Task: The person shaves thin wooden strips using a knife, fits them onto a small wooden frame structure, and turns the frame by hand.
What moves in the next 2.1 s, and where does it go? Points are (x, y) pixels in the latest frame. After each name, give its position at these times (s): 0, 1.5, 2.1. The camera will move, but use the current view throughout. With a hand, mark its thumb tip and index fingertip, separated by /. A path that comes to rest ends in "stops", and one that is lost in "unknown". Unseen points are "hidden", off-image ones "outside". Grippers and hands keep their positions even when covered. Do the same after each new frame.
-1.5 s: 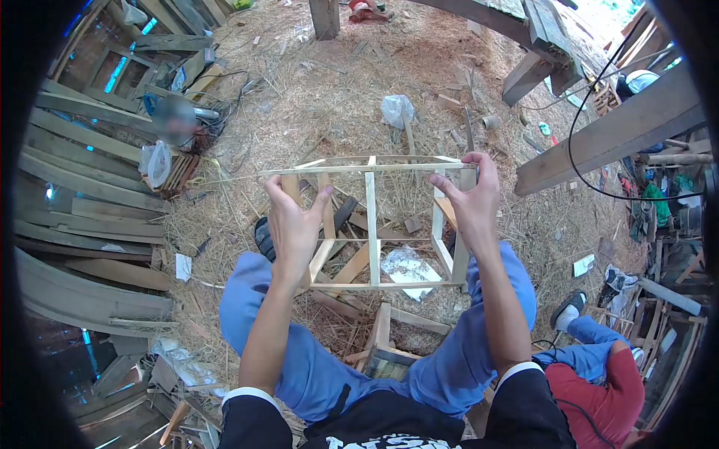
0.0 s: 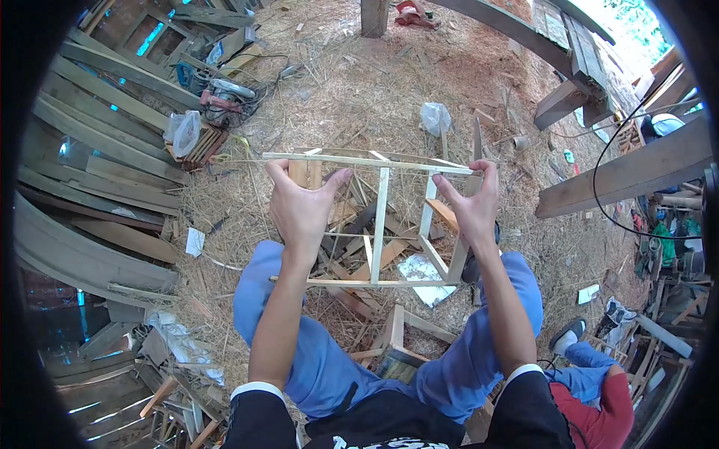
small wooden frame: (376, 222) (389, 197) (368, 202)
knife with wooden handle: (472, 163) (447, 194) (424, 189)
left hand: (348, 172)/(292, 165) (344, 215)/(335, 214) (359, 246)/(363, 237)
right hand: (437, 179)/(473, 168) (428, 225)/(449, 211) (412, 230)/(426, 208)

